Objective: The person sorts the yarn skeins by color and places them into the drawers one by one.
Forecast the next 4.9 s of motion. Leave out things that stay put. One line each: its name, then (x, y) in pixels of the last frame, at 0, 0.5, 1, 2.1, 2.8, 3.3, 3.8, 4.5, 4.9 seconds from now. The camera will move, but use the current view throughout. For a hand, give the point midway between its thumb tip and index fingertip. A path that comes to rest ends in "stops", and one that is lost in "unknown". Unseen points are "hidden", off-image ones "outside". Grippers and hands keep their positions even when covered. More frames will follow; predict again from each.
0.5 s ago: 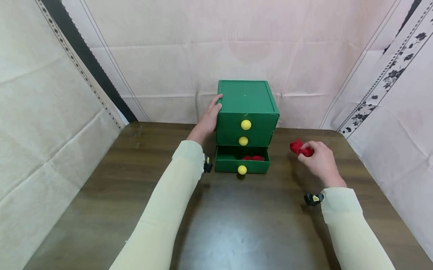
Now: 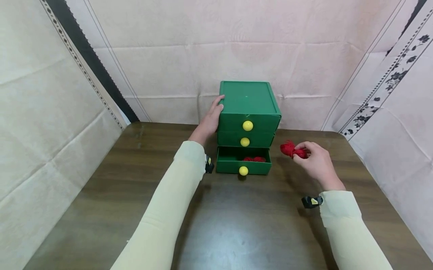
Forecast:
red yarn skein: (293, 151) (286, 151) (279, 151) (253, 155) (241, 154) (234, 155) stops
right hand: (294, 153) (287, 152) (282, 151) (256, 152) (243, 153) (235, 156) (230, 157) (238, 160) (241, 169)

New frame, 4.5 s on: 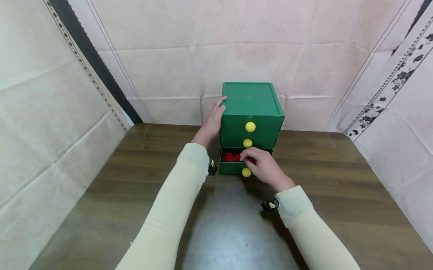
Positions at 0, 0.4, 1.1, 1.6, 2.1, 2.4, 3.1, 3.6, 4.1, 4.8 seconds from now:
green drawer with yellow knob: (245, 165) (245, 165) (247, 165) (247, 163) (247, 160) (246, 158) (246, 154) stops
right hand: (241, 161) (243, 170) (242, 176) (244, 172) (242, 167) (242, 165) (242, 160) stops

